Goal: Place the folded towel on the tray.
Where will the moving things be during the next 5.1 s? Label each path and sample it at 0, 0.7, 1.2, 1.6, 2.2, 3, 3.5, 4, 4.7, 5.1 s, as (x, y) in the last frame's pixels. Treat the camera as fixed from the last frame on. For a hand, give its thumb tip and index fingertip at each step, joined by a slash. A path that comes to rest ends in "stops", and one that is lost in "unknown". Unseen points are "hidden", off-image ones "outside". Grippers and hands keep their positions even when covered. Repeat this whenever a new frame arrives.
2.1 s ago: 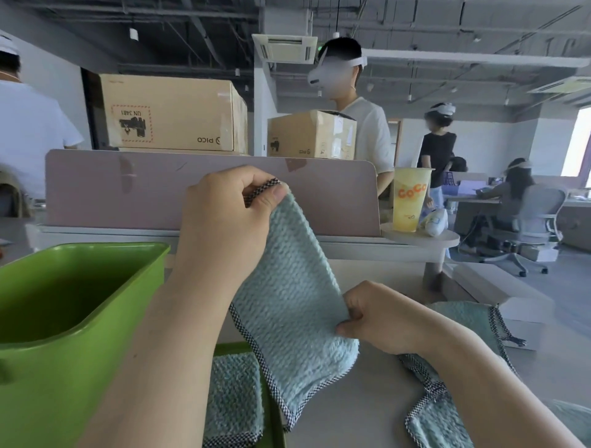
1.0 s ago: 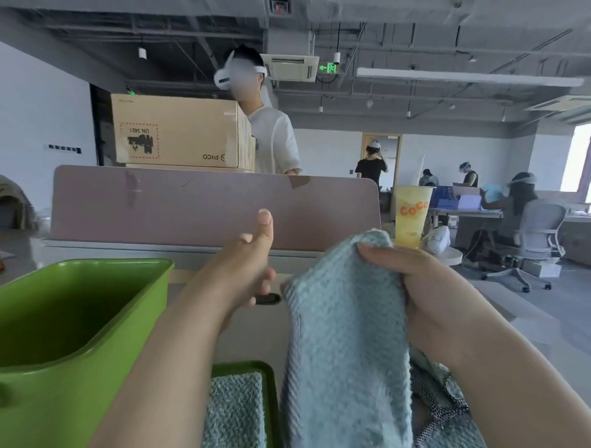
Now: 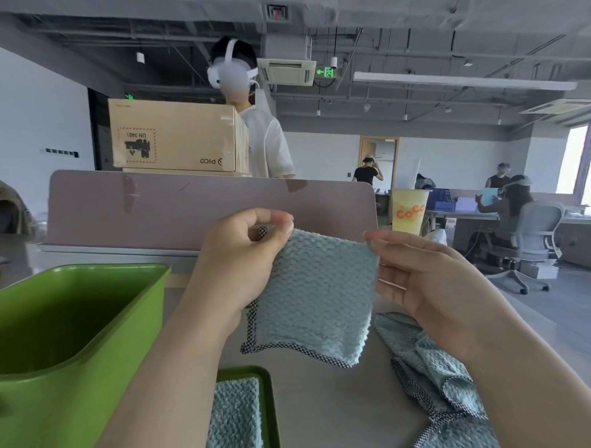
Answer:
light blue towel with checkered trim: (314, 296) (328, 294) (343, 295) (332, 298) (361, 283) (325, 281) (339, 295) (334, 288) (223, 363) (228, 389)
left hand: (292, 216)/(297, 219) (307, 238)/(307, 232) (311, 228)/(310, 227) (295, 215)/(306, 223) (340, 279)/(338, 273) (301, 210)/(304, 223) (303, 202)/(291, 240) (311, 219)/(306, 252) (191, 376)/(168, 336) (180, 389)/(191, 368)
right hand: (369, 250)/(359, 239) (375, 260)/(373, 244) (385, 243)/(379, 241) (361, 249)/(340, 262) (382, 236)/(362, 243) (352, 248)/(339, 257) (378, 220)/(377, 271) (391, 223)/(377, 274) (231, 363)/(221, 375) (236, 399)/(239, 385)

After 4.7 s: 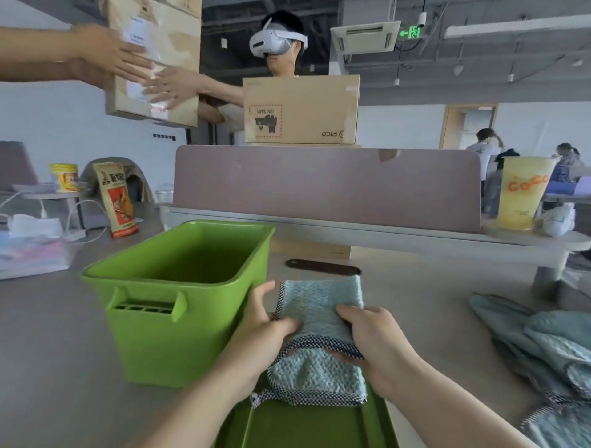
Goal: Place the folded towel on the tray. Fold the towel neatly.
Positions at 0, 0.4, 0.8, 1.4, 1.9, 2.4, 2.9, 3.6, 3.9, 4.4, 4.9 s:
light blue towel with checkered trim: (319, 314) (316, 335) (313, 353) (315, 363) (314, 366) (332, 374) (335, 348) stops
light blue towel with checkered trim: (559, 337) (559, 337) (559, 337) (559, 337) (559, 337) (559, 337) (552, 368) (560, 351) (494, 303) (422, 308) (418, 290)
left hand: (306, 313)/(284, 279) (293, 323)/(300, 309) (294, 333)/(296, 315) (305, 336)/(310, 307) (304, 345)/(297, 318) (325, 331)/(313, 302) (570, 413)/(546, 356) outside (493, 213)/(517, 237) (381, 202)/(418, 238) (405, 223)/(421, 228)
right hand: (337, 309)/(328, 318) (340, 341)/(342, 330) (343, 353)/(345, 330) (320, 325)/(314, 296) (318, 347)/(327, 319) (383, 338)/(383, 314) outside outside outside (469, 217)/(478, 226) (489, 178)/(448, 221)

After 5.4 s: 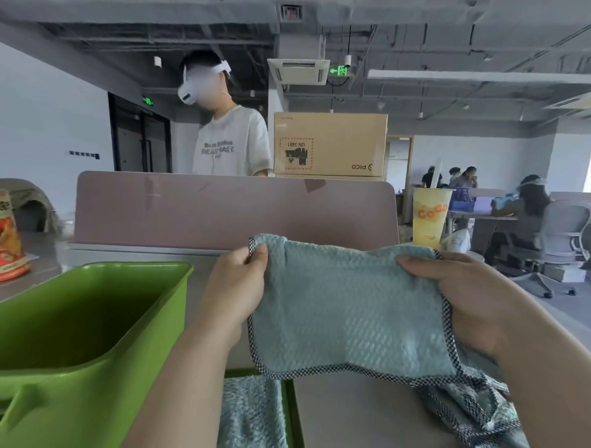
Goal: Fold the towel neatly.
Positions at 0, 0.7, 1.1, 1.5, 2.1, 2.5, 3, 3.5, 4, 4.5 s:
light blue towel with checkered trim: (351, 309) (334, 296) (327, 293) (339, 284) (326, 343) (333, 361) (295, 344) (285, 326) (342, 344) (344, 316)
left hand: (264, 239)/(269, 258) (267, 252)/(267, 238) (246, 237)/(241, 225) (250, 225)/(249, 222) (324, 252)/(321, 242) (346, 252)/(343, 238) (310, 226)/(306, 216) (292, 205)/(288, 198) (283, 223)/(294, 266) (344, 243)/(341, 223)
right hand: (392, 263)/(382, 268) (417, 288)/(405, 264) (423, 270)/(423, 259) (426, 276)/(429, 273) (387, 327)/(378, 310) (332, 275)/(359, 295) (331, 336)/(342, 337) (334, 376)/(334, 366) (353, 255)/(341, 261) (382, 246)/(368, 250)

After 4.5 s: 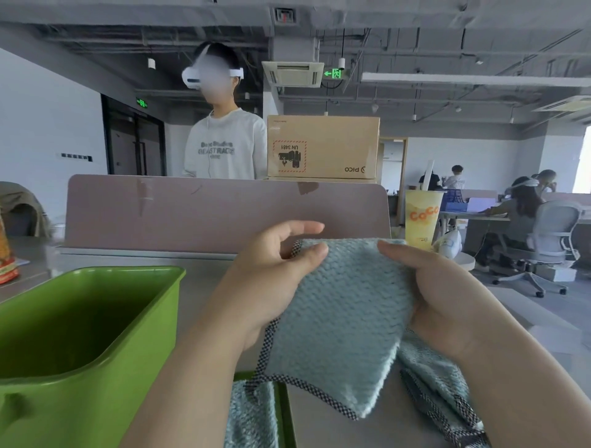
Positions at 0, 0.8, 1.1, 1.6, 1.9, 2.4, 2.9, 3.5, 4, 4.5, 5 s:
light blue towel with checkered trim: (337, 319) (313, 301) (306, 304) (323, 304) (344, 296) (347, 288) (334, 273) (331, 281) (330, 293) (333, 284) (339, 292)
left hand: (334, 246)/(331, 227) (301, 232)/(304, 221) (300, 239)/(301, 214) (304, 247)/(298, 236) (310, 229)/(306, 238) (272, 237)/(290, 243) (310, 250)/(310, 251) (279, 231)/(302, 259) (304, 235)/(319, 227) (287, 243)/(306, 229) (296, 250)/(316, 235)
right hand: (372, 249)/(358, 253) (360, 280)/(356, 247) (366, 264)/(358, 250) (367, 252)/(361, 251) (383, 228)/(368, 238) (356, 255)/(339, 261) (354, 249)/(329, 257) (349, 265)/(334, 267) (345, 271)/(327, 278) (382, 260)/(350, 238) (381, 254)/(360, 241)

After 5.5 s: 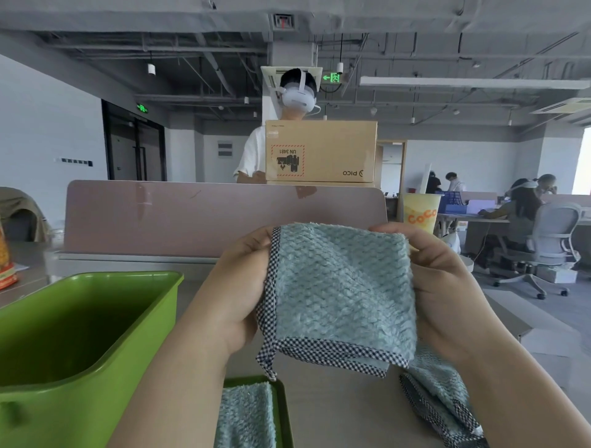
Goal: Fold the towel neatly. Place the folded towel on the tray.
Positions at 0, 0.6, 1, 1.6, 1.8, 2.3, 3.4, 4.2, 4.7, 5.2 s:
light blue towel with checkered trim: (340, 296) (333, 302) (335, 302) (283, 328) (240, 375) (226, 411) (225, 445) (224, 444) (206, 424) (206, 424)
light blue towel with checkered trim: (439, 393) (439, 393) (439, 393) (439, 393) (439, 393) (439, 393) (439, 393) (439, 393) (439, 393) outside
left hand: (298, 245)/(318, 233) (282, 230)/(306, 238) (296, 244)/(304, 234) (263, 313)/(271, 312) (215, 360)/(224, 361) (199, 398)/(200, 363) (216, 409)/(219, 378) (214, 412)/(215, 381) (271, 403)/(279, 373) (433, 415)/(418, 371)
right hand: (372, 269)/(371, 245) (383, 250)/(382, 252) (371, 249)/(355, 247) (303, 291)/(290, 302) (255, 345)/(252, 358) (245, 398)/(266, 357) (226, 398)/(230, 358) (231, 420)/(235, 384) (395, 433)/(385, 402) (464, 421)/(449, 399)

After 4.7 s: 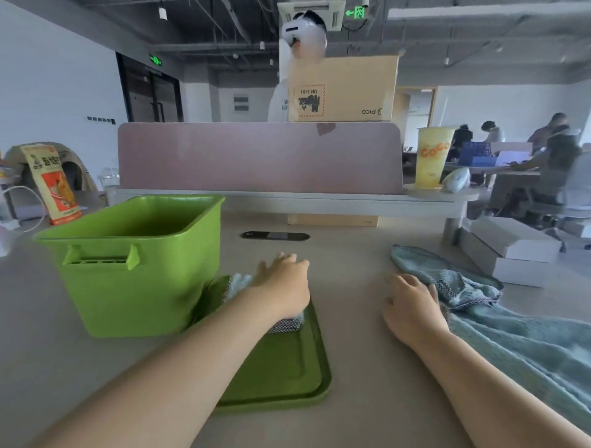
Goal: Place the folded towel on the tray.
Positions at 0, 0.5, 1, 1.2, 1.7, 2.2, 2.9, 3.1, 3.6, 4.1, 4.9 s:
light blue towel with checkered trim: (452, 282) (451, 284) (419, 274) (414, 270) (419, 274) (417, 246) (406, 244) (403, 249) (412, 231) (397, 231) (318, 233)
light blue towel with checkered trim: hidden (413, 262) (355, 267) (349, 276) (375, 266) (369, 277) (384, 262) stops
left hand: (298, 277)/(303, 263) (422, 297)/(415, 271) (398, 254)/(399, 243) (395, 230)/(399, 219) (390, 202)/(396, 208) (364, 197)/(371, 200) (355, 170)/(404, 205) (325, 172)/(372, 192) (351, 175)/(383, 195) (337, 163)/(359, 184) (259, 167)/(266, 171)
right hand: (390, 303)/(384, 287) (445, 298)/(437, 288) (447, 291)/(443, 260) (444, 278)/(444, 283) (455, 231)/(455, 232) (436, 173)/(436, 173) (451, 152)/(435, 163) (461, 167)/(440, 174) (455, 176)/(445, 167) (441, 171)/(436, 158) (385, 179)/(369, 183)

